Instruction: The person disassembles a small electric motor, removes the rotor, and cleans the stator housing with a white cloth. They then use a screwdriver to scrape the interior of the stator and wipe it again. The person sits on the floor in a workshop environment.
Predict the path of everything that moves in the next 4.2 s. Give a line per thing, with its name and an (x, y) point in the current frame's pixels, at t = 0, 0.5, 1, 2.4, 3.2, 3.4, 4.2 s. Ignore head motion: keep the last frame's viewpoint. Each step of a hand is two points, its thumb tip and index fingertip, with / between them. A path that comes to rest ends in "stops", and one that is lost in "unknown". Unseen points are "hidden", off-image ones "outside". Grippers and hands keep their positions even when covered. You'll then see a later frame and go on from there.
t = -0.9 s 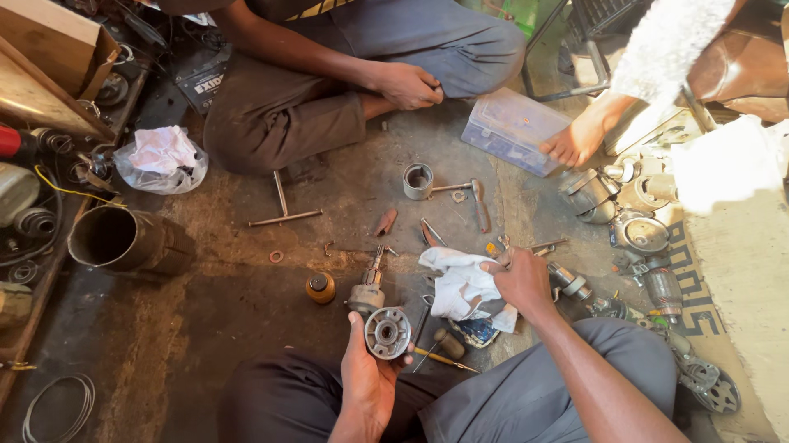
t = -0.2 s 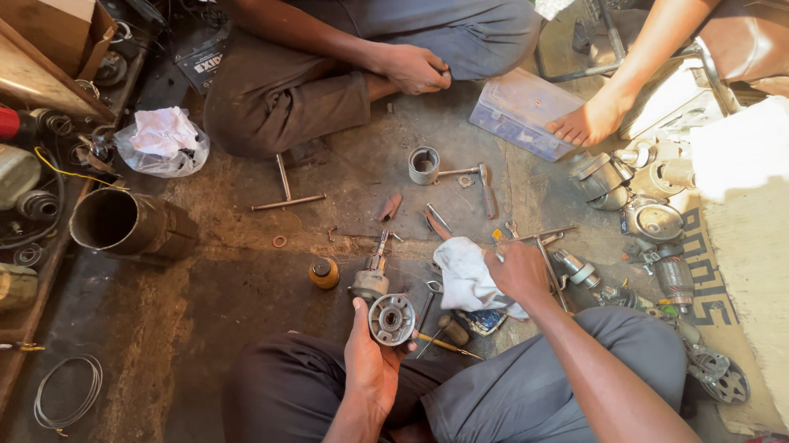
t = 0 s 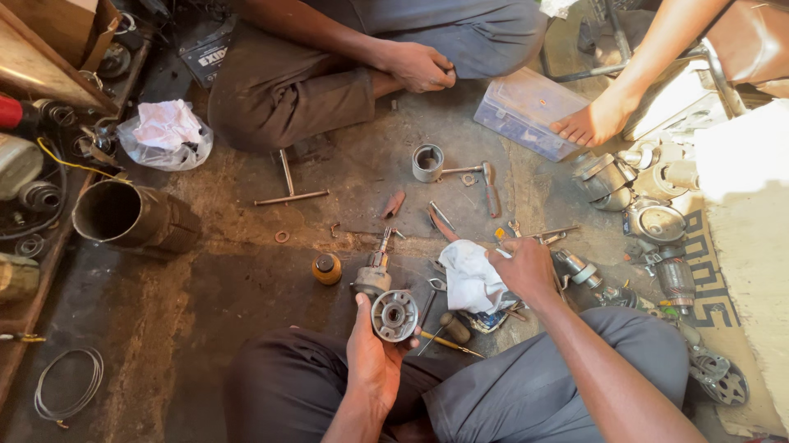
white cloth: (472, 277) (468, 280) (472, 276) (468, 266) (465, 260) stops
right hand: (490, 256)/(503, 255) (472, 273)/(489, 243) (475, 265)/(489, 262) (480, 243)/(499, 243) (558, 240)/(498, 209) (581, 243)/(490, 206) (485, 237)/(491, 245)

